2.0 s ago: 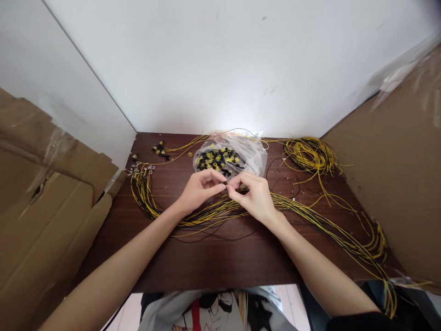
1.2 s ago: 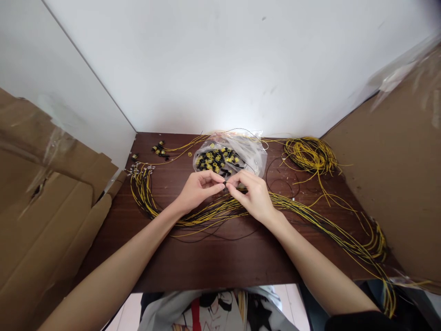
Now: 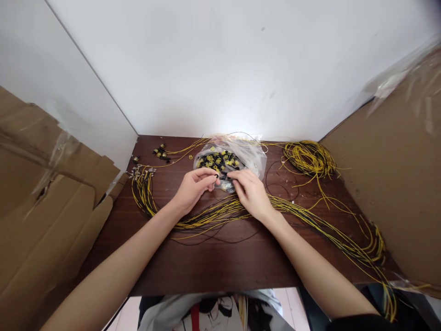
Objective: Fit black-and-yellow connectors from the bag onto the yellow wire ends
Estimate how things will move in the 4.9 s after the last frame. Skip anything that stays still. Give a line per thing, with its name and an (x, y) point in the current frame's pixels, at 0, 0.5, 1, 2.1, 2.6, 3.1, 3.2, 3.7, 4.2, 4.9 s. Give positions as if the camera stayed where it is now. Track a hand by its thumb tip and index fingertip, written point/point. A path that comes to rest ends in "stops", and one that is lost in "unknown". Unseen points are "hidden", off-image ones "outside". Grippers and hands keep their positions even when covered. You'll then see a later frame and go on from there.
left hand: (219, 178)/(219, 176) (214, 174)/(215, 172) (218, 178)/(218, 176) (223, 180)/(217, 179) stops
right hand: (236, 182)/(225, 178) (232, 175)/(223, 171) (235, 166)/(223, 160) (223, 183)/(224, 178) (225, 183)/(222, 180) (226, 183)/(222, 180) (226, 184)/(223, 181) (225, 183)/(222, 181) (243, 172)/(234, 165) (237, 171)/(231, 166)

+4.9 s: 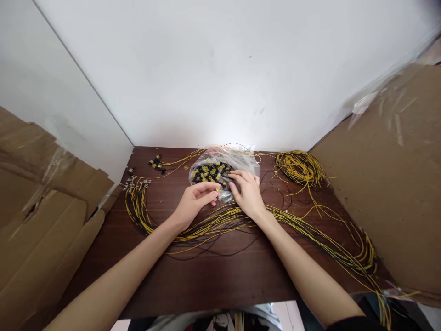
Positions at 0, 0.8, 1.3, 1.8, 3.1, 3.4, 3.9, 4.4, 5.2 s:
right hand: (232, 182)/(226, 176) (223, 194)/(221, 195) (225, 192)/(220, 192) (223, 194)/(220, 194) (226, 193)/(221, 191) (225, 195)/(221, 195) (218, 204)/(216, 192) stops

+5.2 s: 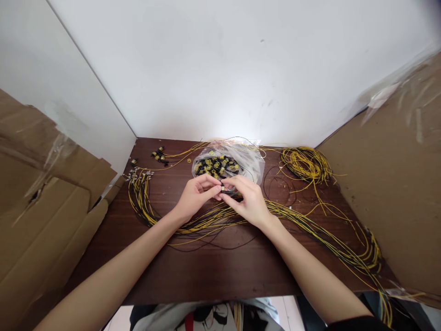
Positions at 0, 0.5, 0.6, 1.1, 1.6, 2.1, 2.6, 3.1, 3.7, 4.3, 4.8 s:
black-and-yellow connector: (223, 188) (223, 190) (223, 189) (223, 186) (224, 186) (224, 186) (224, 186) (224, 188) (206, 173) (149, 145) (154, 151)
thin black wire: (266, 177) (266, 178) (266, 178) (266, 178) (266, 177) (266, 178) (266, 178) (266, 177) (265, 176) (284, 130) (293, 113)
left hand: (224, 189)/(221, 187) (225, 188)/(222, 189) (225, 188)/(223, 188) (225, 191)/(224, 186) (224, 190)/(224, 185) (224, 190)/(224, 185) (224, 192)/(223, 187) (226, 197)/(227, 185) (211, 178)/(208, 168) (159, 148)/(153, 141) (161, 152)/(153, 146)
right hand: (223, 195)/(221, 185) (223, 196)/(222, 188) (223, 195)/(222, 188) (223, 196)/(223, 187) (230, 189)/(226, 189) (230, 189)/(224, 188) (230, 189)/(223, 188) (229, 189)/(226, 185) (220, 202)/(224, 211) outside/(400, 144) (397, 97)/(381, 103)

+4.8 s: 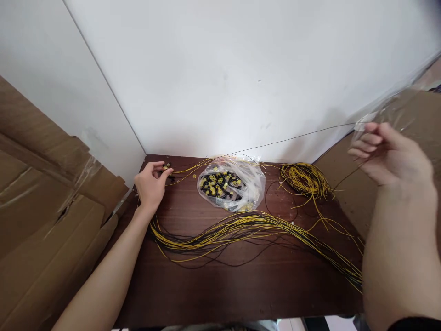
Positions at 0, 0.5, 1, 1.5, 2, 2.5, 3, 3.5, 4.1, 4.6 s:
thin black wire: (289, 139) (273, 147) (254, 159) (264, 161) stops
single yellow wire: hidden hidden hidden hidden (224, 216) (221, 217) (219, 214) (222, 213) (222, 206) (224, 199)
left hand: (171, 169)/(164, 163) (171, 172)/(163, 172) (172, 174)/(165, 169) (175, 175)/(179, 172) (214, 217)/(216, 218) (211, 223)/(209, 226) (201, 226)/(200, 226) (177, 187)/(176, 188) (160, 189)/(168, 186) (185, 199)/(184, 201)
right hand: (377, 125)/(364, 131) (311, 152)/(307, 153) (262, 178)/(259, 178) (231, 216)/(227, 218) (236, 212)/(234, 216) (236, 214)/(236, 218) (237, 213)/(236, 218) (239, 210)/(235, 210) (252, 203)/(253, 209) (256, 196)/(255, 200)

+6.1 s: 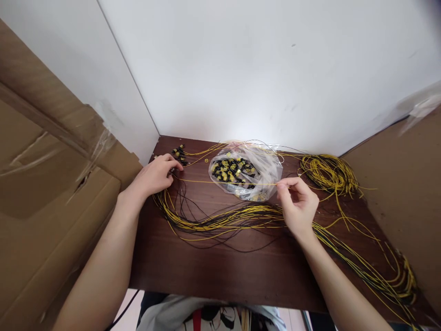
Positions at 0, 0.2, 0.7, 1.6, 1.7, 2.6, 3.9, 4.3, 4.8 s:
single yellow wire: (238, 184) (237, 184) (237, 187) (237, 185) (237, 185) (238, 181) (234, 195) (229, 208) (226, 211)
left hand: (170, 176)/(182, 171) (168, 174)/(180, 170) (167, 170)/(180, 166) (182, 164)/(185, 162) (183, 165)/(185, 161) (181, 169)/(184, 164) (184, 162)/(183, 155) (182, 159)/(183, 154) (185, 164)/(183, 153)
right hand: (280, 185)/(277, 188) (278, 186)/(276, 189) (273, 188)/(271, 190) (275, 184)/(273, 187) (274, 184)/(273, 188) (281, 183)/(278, 186) (273, 186)/(272, 191) (265, 190)/(267, 202) (261, 193)/(262, 204)

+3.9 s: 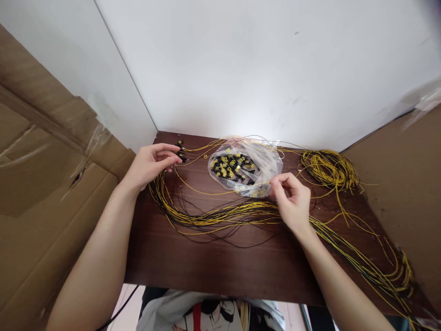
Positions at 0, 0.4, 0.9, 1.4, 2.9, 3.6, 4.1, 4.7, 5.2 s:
single yellow wire: (233, 191) (228, 204) (225, 208) (225, 206) (225, 206) (224, 206) (221, 207) (212, 209) (211, 210)
left hand: (182, 158)/(182, 151) (180, 154)/(181, 150) (183, 160)/(181, 149) (183, 163)/(181, 151) (179, 167)/(188, 163) (184, 162)/(186, 161) (184, 162)/(187, 159) (185, 163)/(189, 163) (187, 165)/(190, 163)
right hand: (273, 182)/(272, 187) (265, 186)/(266, 198) (261, 189)/(261, 200) (260, 189)/(261, 199) (259, 190)/(258, 199) (258, 190)/(258, 200) (242, 199)/(236, 200) (189, 161)/(190, 160) (193, 163)/(194, 164)

